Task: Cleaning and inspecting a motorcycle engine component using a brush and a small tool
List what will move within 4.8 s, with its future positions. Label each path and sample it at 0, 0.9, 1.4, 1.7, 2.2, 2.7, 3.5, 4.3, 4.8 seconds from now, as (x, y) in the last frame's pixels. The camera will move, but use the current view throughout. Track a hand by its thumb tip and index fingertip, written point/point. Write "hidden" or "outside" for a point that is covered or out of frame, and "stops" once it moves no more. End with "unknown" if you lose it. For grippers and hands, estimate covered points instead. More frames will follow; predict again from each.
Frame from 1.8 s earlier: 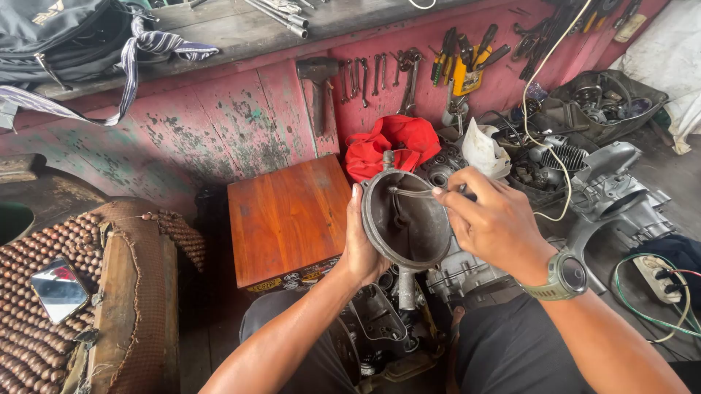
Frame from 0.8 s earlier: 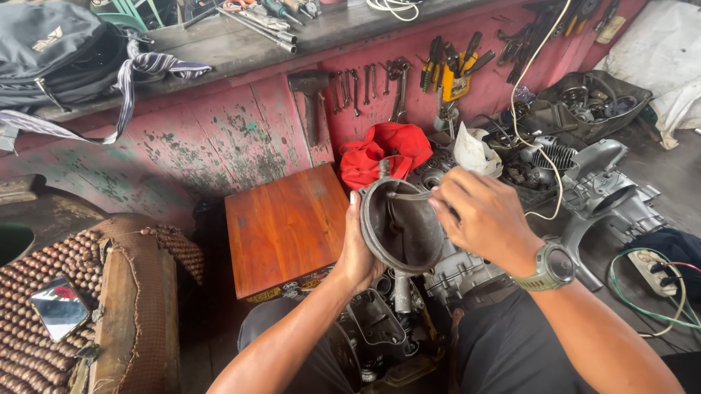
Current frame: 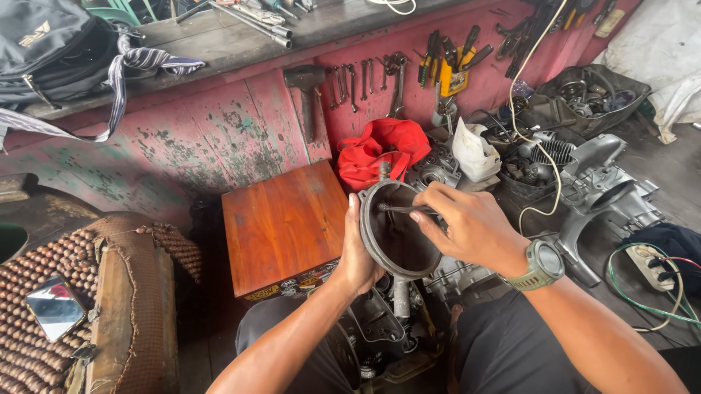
blue-handled toothbrush: (414, 209) (426, 195) (421, 196) (420, 198) (430, 194) (424, 204) (432, 192) (422, 199) (414, 208)
left hand: (349, 191)/(406, 186) (348, 191)/(404, 187) (345, 192)/(404, 189) (348, 192)/(405, 188) (340, 191)/(399, 187) (343, 191)/(398, 183) (338, 191)/(391, 182) (346, 191)/(398, 182) (345, 191)/(401, 182)
right hand: (418, 215)/(420, 208) (429, 195)/(442, 201) (423, 200)/(434, 200) (423, 202)/(435, 201) (436, 194)/(450, 198) (432, 201)/(441, 206) (441, 193)/(449, 198) (428, 199)/(439, 204) (418, 208)/(429, 214)

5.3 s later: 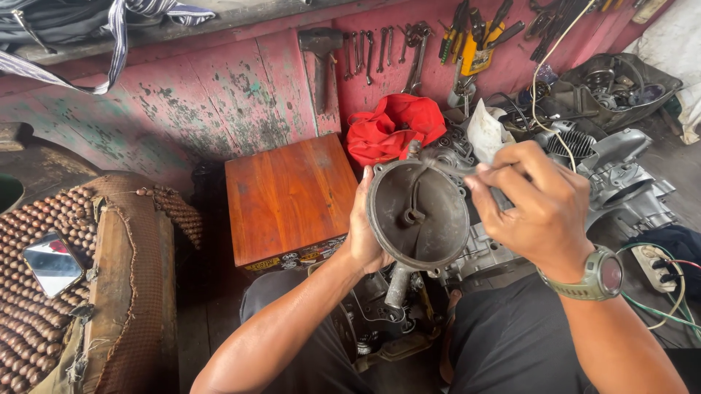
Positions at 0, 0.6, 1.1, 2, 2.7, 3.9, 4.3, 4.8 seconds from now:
round gray metal engine cover: (417, 216) (422, 223) (425, 228) (418, 209) (414, 205) (401, 201) stops
blue-handled toothbrush: (460, 174) (463, 180) (459, 183) (469, 188) (441, 202) (448, 201) (429, 231) (430, 209)
left hand: (368, 168)/(430, 167) (375, 172)/(436, 183) (381, 176)/(435, 185) (358, 174)/(419, 167) (353, 176)/(409, 164) (347, 222)/(409, 154) (346, 230)/(409, 153) (339, 229)/(406, 156)
right hand: (470, 170)/(484, 179) (468, 177)/(489, 191) (460, 183)/(481, 192) (480, 194)/(483, 182) (453, 207)/(452, 205) (471, 197)/(457, 203) (450, 236)/(442, 237) (442, 216)/(442, 215)

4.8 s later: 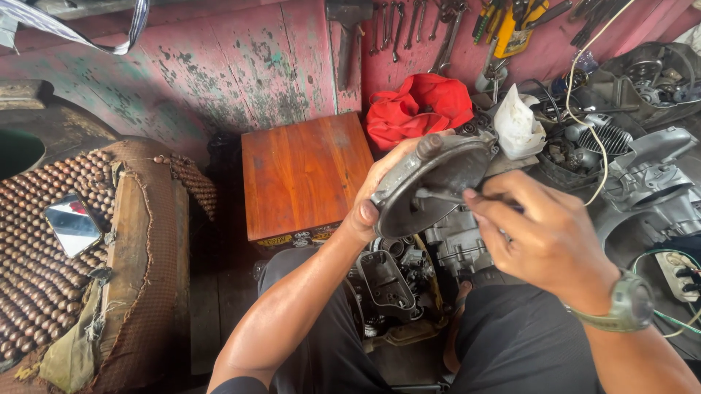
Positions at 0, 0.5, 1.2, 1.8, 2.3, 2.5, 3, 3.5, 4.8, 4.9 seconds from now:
round gray metal engine cover: (432, 186) (425, 179) (424, 180) (433, 179) (417, 174) (417, 174) (415, 170) (425, 175) (444, 197) (445, 197)
blue-handled toothbrush: (461, 198) (452, 208) (453, 198) (470, 225) (491, 207) (490, 197) (524, 171) (574, 168) (504, 205) (534, 189)
left hand: (368, 213)/(442, 140) (359, 204)/(434, 129) (358, 213)/(430, 127) (378, 226)/(445, 129) (347, 196)/(409, 123) (337, 185)/(397, 114) (335, 158)/(403, 122) (351, 148)/(414, 134) (379, 155)/(434, 151) (378, 153)/(435, 149)
right hand: (474, 206)/(474, 206) (475, 220)/(468, 221) (468, 208)/(463, 200) (490, 241)/(482, 233) (497, 213)/(489, 197) (502, 206)/(493, 191) (539, 192)/(539, 184) (600, 175)/(610, 157) (515, 204)/(527, 185) (547, 187)/(571, 169)

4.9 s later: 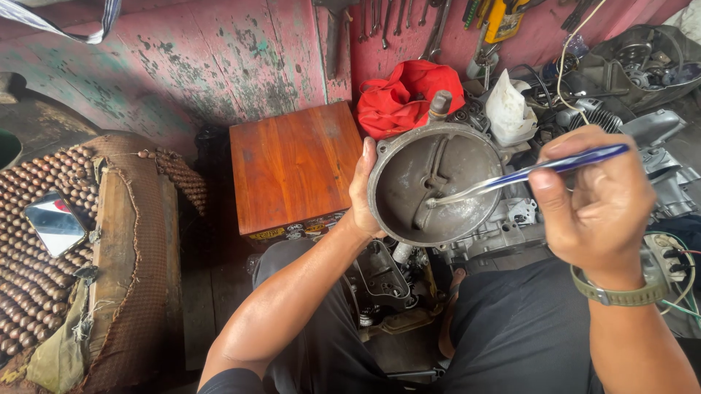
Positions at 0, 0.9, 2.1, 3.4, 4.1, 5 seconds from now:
round gray metal engine cover: (436, 185) (435, 186) (435, 169) (452, 139) (458, 167) (484, 198)
blue-handled toothbrush: (526, 174) (534, 173) (486, 214) (494, 186) (504, 185) (546, 162)
left hand: (367, 141)/(425, 135) (367, 142)/(421, 134) (362, 133)/(410, 122) (388, 131)/(399, 111) (395, 135)/(439, 129) (420, 184)/(464, 192)
right hand: (539, 171)/(563, 152) (549, 171)/(575, 154) (502, 227)/(530, 222) (505, 208)/(516, 197) (511, 198)/(524, 182) (524, 166)/(517, 165)

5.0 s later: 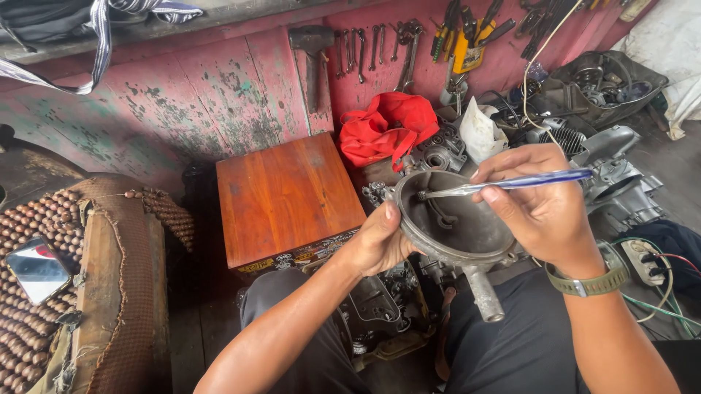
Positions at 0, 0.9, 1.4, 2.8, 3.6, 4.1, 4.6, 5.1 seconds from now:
round gray metal engine cover: (456, 219) (433, 252) (432, 254) (417, 238) (414, 234) (415, 238) stops
blue-handled toothbrush: (504, 184) (549, 214) (540, 213) (550, 199) (542, 193) (527, 204) (553, 216) (513, 216)
left hand: (395, 209)/(437, 214) (392, 190)/(468, 221) (393, 192)/(472, 221) (366, 174)/(449, 197) (362, 173)/(449, 192) (365, 174)/(446, 192) (364, 174)/(447, 190) (371, 180)/(433, 186)
right hand: (486, 188)/(481, 188) (520, 212)/(517, 197) (508, 210)/(522, 195) (515, 202)/(562, 186) (506, 190)/(510, 174) (494, 213)/(507, 189) (518, 214)/(555, 206) (485, 218)/(498, 205)

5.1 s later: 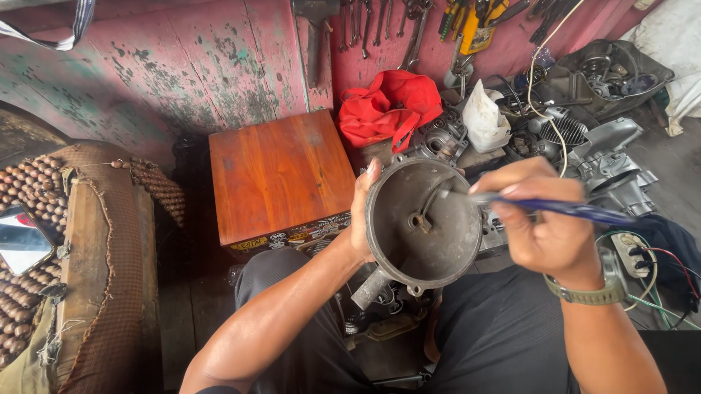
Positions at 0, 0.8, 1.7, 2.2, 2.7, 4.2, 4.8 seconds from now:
round gray metal engine cover: (423, 223) (420, 211) (424, 215) (424, 216) (425, 215) (428, 204) (430, 201)
blue-handled toothbrush: (530, 204) (530, 188) (526, 179) (515, 179) (508, 181) (518, 164) (507, 175)
left hand: (377, 160)/(441, 168) (377, 175)/(439, 156) (396, 188)/(438, 162) (401, 190)/(441, 159) (404, 193)/(438, 155) (392, 176)/(436, 172) (411, 191)/(438, 140)
right hand: (499, 204)/(515, 191) (498, 196)/(520, 183) (498, 184)/(516, 172) (490, 186)/(503, 172) (485, 191)/(493, 178) (493, 173)/(504, 166) (486, 181)/(496, 173)

